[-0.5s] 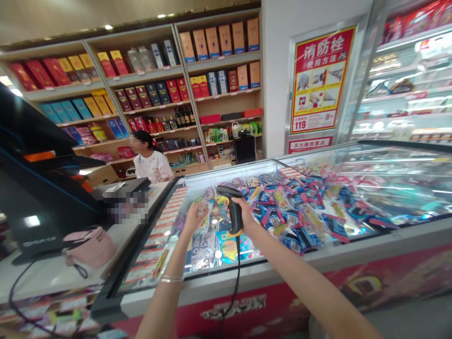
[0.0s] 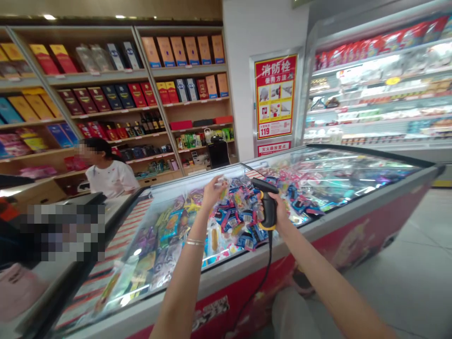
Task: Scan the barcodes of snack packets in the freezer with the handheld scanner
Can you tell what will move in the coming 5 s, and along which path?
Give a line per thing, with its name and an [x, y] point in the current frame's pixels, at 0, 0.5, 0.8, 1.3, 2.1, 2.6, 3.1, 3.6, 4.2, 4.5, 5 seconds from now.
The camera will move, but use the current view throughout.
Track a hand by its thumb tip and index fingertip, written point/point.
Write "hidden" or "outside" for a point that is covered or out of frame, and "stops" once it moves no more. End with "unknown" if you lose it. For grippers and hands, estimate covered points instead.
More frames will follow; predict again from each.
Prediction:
black and yellow barcode scanner: [268, 200] [284, 206] [284, 208] [281, 204] [177, 246] [170, 259] [170, 256] [171, 253] stops
clear packet with yellow snack: [220, 185] [234, 196] [233, 198] hidden hidden hidden hidden hidden hidden hidden hidden
clear packet with white label: hidden hidden hidden hidden hidden [121, 268] [133, 249] [139, 244] [140, 222] [139, 221] [135, 222]
left hand: [227, 186]/[223, 177] [236, 195]/[236, 193] [235, 195]/[236, 193] [229, 193]/[231, 188] [125, 254]/[127, 249] [121, 265]/[111, 276] [127, 235]/[131, 246] [129, 232]/[131, 237] [145, 219]/[142, 218] stops
right hand: [268, 193]/[262, 196] [286, 201]/[277, 203] [286, 202]/[278, 204] [282, 199]/[275, 201] [174, 239]/[170, 242] [167, 251]/[166, 255] [166, 249]/[164, 249] [166, 247]/[166, 245] [166, 247]/[170, 242] stops

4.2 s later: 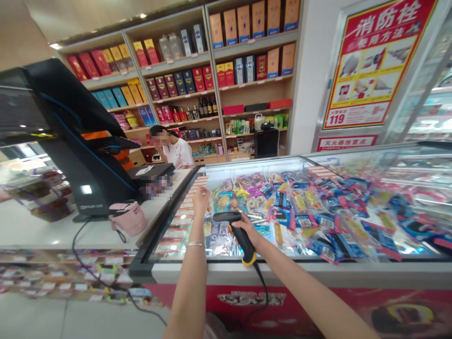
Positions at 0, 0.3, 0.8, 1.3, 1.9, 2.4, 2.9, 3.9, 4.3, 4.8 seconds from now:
black and yellow barcode scanner: [238, 231] [238, 230] [237, 231] [238, 230] [239, 230] [286, 206] [371, 191] [365, 196] [334, 188] [332, 193]
clear packet with white label: [205, 193] [204, 193] [201, 192] [202, 192] [203, 199] [225, 193] [293, 168] hidden hidden hidden
blue and pink snack packet: hidden hidden hidden hidden hidden hidden hidden [262, 188] [266, 188] [271, 180]
left hand: [208, 191]/[206, 190] [208, 191]/[207, 190] [207, 191]/[204, 191] [207, 191]/[204, 192] [206, 195]/[204, 195] [229, 189]/[227, 188] [301, 172]/[297, 161] [263, 190]/[256, 183] [265, 195]/[262, 185] [273, 186]/[268, 176]
right hand: [233, 223]/[234, 219] [233, 223]/[234, 219] [233, 223]/[233, 219] [233, 223]/[233, 219] [233, 223]/[234, 218] [284, 197]/[278, 202] [371, 181]/[354, 185] [356, 187]/[344, 188] [327, 179]/[319, 180] [327, 185]/[312, 177]

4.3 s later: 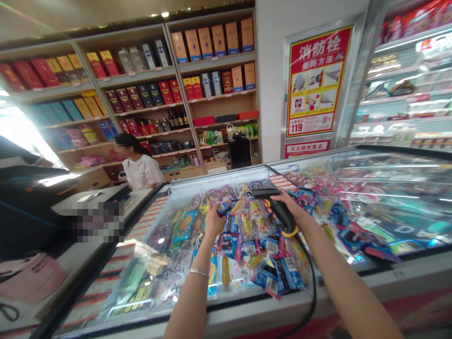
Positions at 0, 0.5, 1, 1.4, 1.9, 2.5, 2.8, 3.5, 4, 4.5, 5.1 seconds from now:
black and yellow barcode scanner: [278, 207] [274, 214] [274, 215] [275, 218] [274, 221] [276, 220] [279, 215] [178, 237] [154, 260] [157, 263] [181, 251]
blue and pink snack packet: [224, 208] [224, 201] [231, 204] [230, 203] [222, 201] [222, 200] [219, 200] [112, 238] [104, 258] [109, 257] [105, 254]
left hand: [222, 217]/[220, 205] [225, 208]/[221, 197] [230, 211]/[226, 198] [230, 211]/[226, 199] [222, 208]/[217, 195] [220, 208]/[216, 193] [220, 207]/[215, 192] [122, 244]/[110, 230] [108, 257]/[105, 253] [107, 260]/[105, 254] [116, 249]/[113, 242]
right hand: [271, 199]/[266, 199] [267, 207]/[258, 196] [269, 212]/[255, 206] [269, 219]/[266, 223] [268, 216]/[263, 220] [269, 216]/[263, 218] [275, 211]/[264, 213] [172, 233]/[163, 238] [149, 251]/[143, 257] [151, 260]/[145, 269] [172, 250]/[172, 252]

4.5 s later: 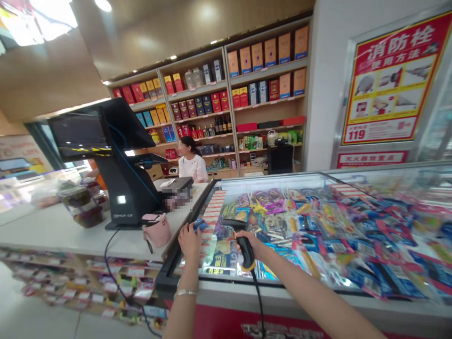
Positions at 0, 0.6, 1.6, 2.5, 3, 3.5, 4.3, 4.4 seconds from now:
black and yellow barcode scanner: [242, 238] [272, 230] [363, 208] [365, 215] [367, 219] [367, 218] [367, 218] [370, 215]
blue and pink snack packet: hidden hidden [303, 220] [284, 202] [291, 202] stops
left hand: [196, 229]/[192, 224] [204, 221]/[200, 215] [316, 228]/[305, 210] [291, 202]/[283, 197] [297, 202]/[289, 195] stops
right hand: [236, 234]/[232, 241] [265, 228]/[262, 230] [357, 201]/[348, 205] [357, 206]/[349, 214] [358, 209]/[346, 214] [360, 209]/[349, 215] [358, 208]/[349, 213] [362, 204]/[354, 210]

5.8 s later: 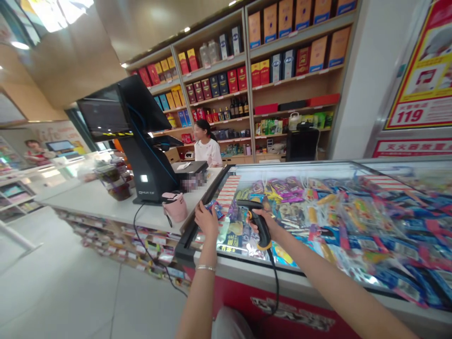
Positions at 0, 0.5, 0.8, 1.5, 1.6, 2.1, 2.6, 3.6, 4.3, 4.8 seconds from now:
black and yellow barcode scanner: [258, 218] [257, 224] [257, 223] [258, 225] [259, 221] [331, 198] [387, 192] [390, 205] stops
left hand: [211, 207]/[201, 202] [211, 209]/[210, 205] [211, 209]/[210, 205] [212, 210]/[209, 206] [212, 209]/[209, 206] [258, 190]/[255, 184] [317, 209]/[302, 201] [312, 199]/[308, 190] [315, 203]/[305, 191] unknown
right hand: [253, 210]/[250, 217] [251, 219]/[248, 225] [251, 219]/[249, 225] [252, 219]/[250, 224] [254, 216]/[251, 220] [321, 190]/[316, 196] [379, 182]/[370, 190] [373, 193]/[367, 201] [371, 193]/[370, 203] [372, 193]/[371, 203]

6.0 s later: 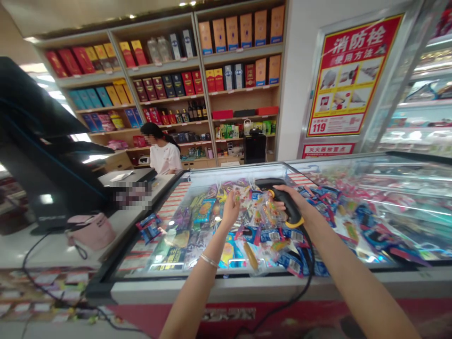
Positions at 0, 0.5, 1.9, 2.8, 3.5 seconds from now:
black and yellow barcode scanner: [283, 198] [211, 212] [181, 237] [282, 206] [285, 207]
clear packet with yellow snack: [235, 199] [156, 221] [136, 243] stops
left hand: [241, 199]/[235, 187] [162, 224]/[152, 210] [144, 237]/[143, 229] [222, 202]/[222, 192] [255, 205]/[252, 209]
right hand: [273, 187]/[272, 193] [204, 204]/[202, 211] [175, 230]/[176, 234] [274, 198]/[274, 203] [278, 199]/[278, 203]

